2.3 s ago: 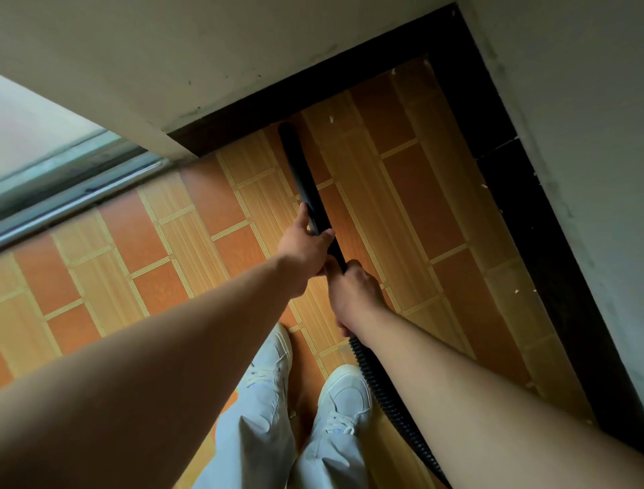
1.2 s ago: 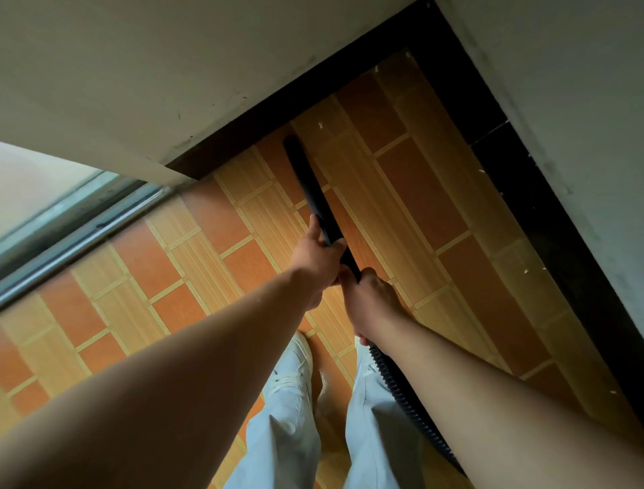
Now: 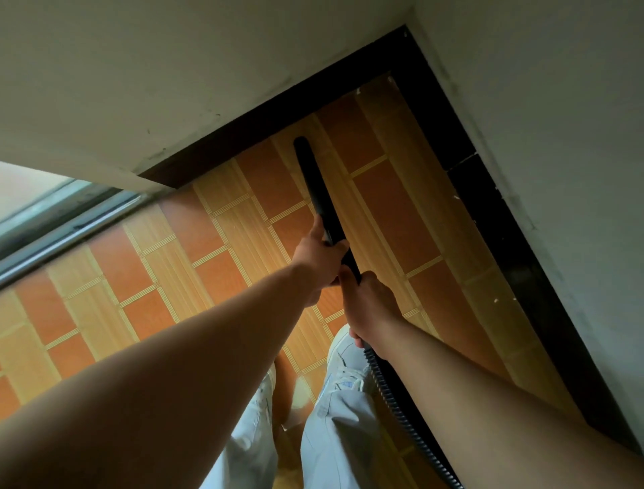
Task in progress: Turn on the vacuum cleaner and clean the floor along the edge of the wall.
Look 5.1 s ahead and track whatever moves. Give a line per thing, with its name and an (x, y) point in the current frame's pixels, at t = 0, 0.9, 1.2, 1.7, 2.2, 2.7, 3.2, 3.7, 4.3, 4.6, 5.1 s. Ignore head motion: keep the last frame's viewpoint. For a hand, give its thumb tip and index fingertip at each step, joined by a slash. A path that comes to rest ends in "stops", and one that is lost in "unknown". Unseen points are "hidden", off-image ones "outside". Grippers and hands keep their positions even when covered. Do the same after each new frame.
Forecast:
black vacuum wand with ribbed hose: (332, 224) (335, 217) (342, 210) (355, 218) (374, 201) (383, 189) (386, 191) (371, 206) (384, 207) (381, 191) (405, 174)
left hand: (344, 246)/(321, 212) (348, 238)/(326, 204) (355, 229)/(330, 198) (367, 242)/(345, 206) (385, 227)/(362, 190) (393, 216)/(379, 178) (397, 218)/(374, 180) (384, 228)/(357, 194) (394, 232)/(374, 193) (391, 214)/(377, 178) (412, 198)/(399, 164)
right hand: (346, 265)/(352, 291) (349, 260)/(354, 284) (359, 247)/(364, 274) (370, 262)/(372, 289) (381, 243)/(377, 273) (387, 233)/(382, 262) (391, 235)/(387, 263) (385, 248)/(384, 274) (392, 251)/(386, 280) (391, 236)/(385, 264) (404, 219)/(393, 249)

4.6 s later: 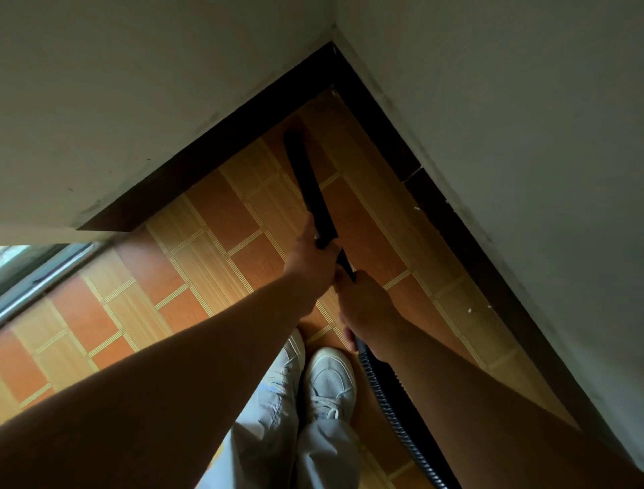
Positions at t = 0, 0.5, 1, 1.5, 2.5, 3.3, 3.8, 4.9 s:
black vacuum wand with ribbed hose: (323, 220) (347, 198) (344, 186) (348, 189) (339, 206) (372, 268) (381, 305) (392, 339)
left hand: (335, 243)/(318, 206) (357, 223)/(342, 187) (355, 210)/(344, 177) (357, 214)/(347, 179) (346, 229)/(343, 194) (377, 290)/(366, 248) (386, 332)/(375, 284) (392, 368)/(384, 318)
right hand: (337, 267)/(337, 295) (350, 247)/(346, 276) (347, 234)/(343, 265) (348, 236)/(343, 266) (337, 249)/(326, 275) (368, 313)/(358, 339) (379, 353)/(369, 373) (381, 393)/(367, 411)

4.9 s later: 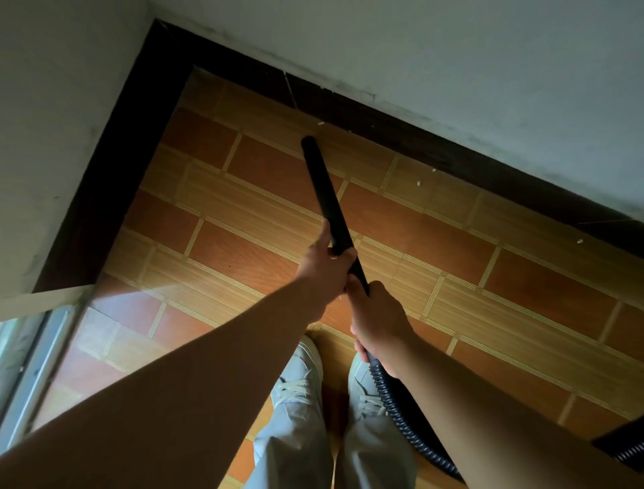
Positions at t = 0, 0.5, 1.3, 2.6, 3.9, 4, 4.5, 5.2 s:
black vacuum wand with ribbed hose: (338, 227) (352, 226) (323, 219) (402, 259) (456, 309) (457, 313) (459, 316) (506, 338)
left hand: (352, 252)/(327, 217) (367, 249)/(340, 213) (336, 240)/(326, 211) (410, 281)/(392, 245) (464, 335)/(443, 287) (466, 339)/(441, 291) (468, 345)/(445, 295) (511, 369)/(490, 315)
right hand: (350, 275)/(352, 303) (359, 272)/(357, 298) (332, 260)/(337, 290) (407, 307)/(400, 337) (454, 359)/(436, 382) (457, 364)/(441, 388) (457, 369)/(442, 394) (498, 394)/(476, 412)

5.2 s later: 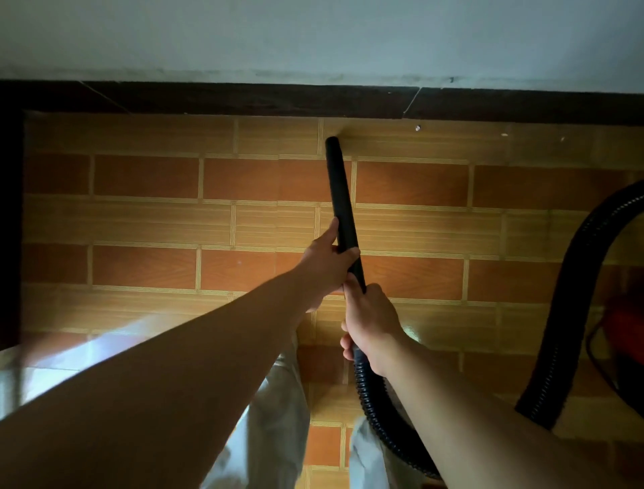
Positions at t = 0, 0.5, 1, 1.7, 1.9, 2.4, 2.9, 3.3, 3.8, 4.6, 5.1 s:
black vacuum wand with ribbed hose: (346, 227) (372, 224) (397, 243) (434, 239) (445, 221) (478, 236) (476, 240) (481, 208) (493, 221) (570, 224) (604, 223)
left hand: (357, 250)/(336, 215) (382, 248)/(361, 213) (404, 269)/(385, 230) (441, 264)/(420, 225) (454, 244)/(431, 209) (488, 259)/(460, 222) (488, 261)/(455, 224) (494, 230)/(462, 197) (505, 246)/(474, 211) (571, 246)/(550, 210) (602, 244)/(582, 209)
right hand: (348, 274)/(347, 299) (369, 269)/(364, 291) (398, 285)/(376, 314) (433, 282)/(407, 305) (446, 262)/(421, 285) (486, 277)/(458, 305) (487, 277)/(461, 307) (490, 250)/(464, 277) (500, 263)/(472, 291) (564, 263)/(525, 283) (593, 263)/(554, 280)

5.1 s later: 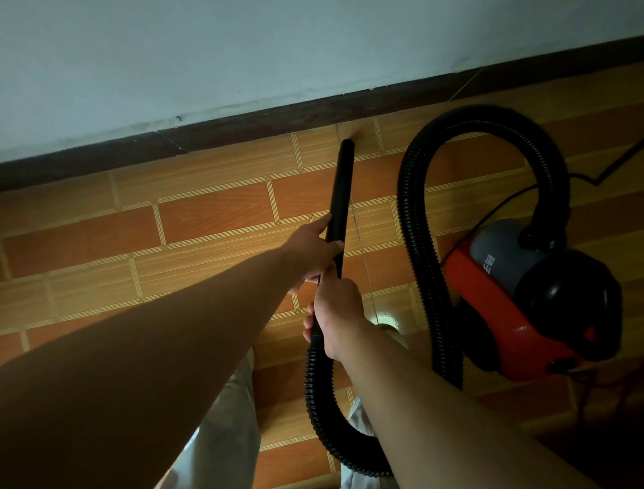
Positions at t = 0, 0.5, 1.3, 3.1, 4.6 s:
black vacuum wand with ribbed hose: (337, 222) (312, 239) (350, 224) (445, 196) (386, 206)
left hand: (340, 241)/(330, 210) (323, 257)/(301, 227) (361, 248)/(337, 215) (446, 206)/(438, 183) (391, 235)/(378, 195)
right hand: (328, 264)/(305, 287) (321, 279)/(305, 308) (356, 267)/(335, 300) (423, 232)/(407, 243) (592, 273)/outside

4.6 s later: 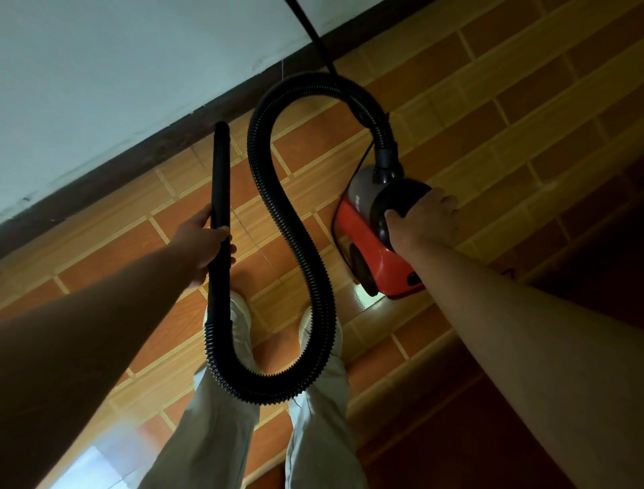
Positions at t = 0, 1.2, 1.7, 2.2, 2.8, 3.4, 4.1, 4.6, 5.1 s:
black vacuum wand with ribbed hose: (220, 214) (267, 191) (259, 191) (257, 194) (232, 201) (242, 202) (224, 231) hidden hidden
red and black canister vacuum cleaner: (380, 234) (420, 285) (408, 289) stops
left hand: (229, 237)/(215, 206) (273, 211)/(266, 173) (265, 212)/(257, 176) (263, 215)/(253, 182) (238, 219)/(225, 194) (247, 220)/(235, 196) (243, 258)/(240, 262) unknown
right hand: (390, 210)/(434, 192) (424, 252)/(468, 275) (411, 263)/(451, 280) (402, 225)/(433, 216) (224, 247)/(221, 258) (235, 245)/(231, 256) (218, 297)/(239, 309) outside/(204, 428) unknown

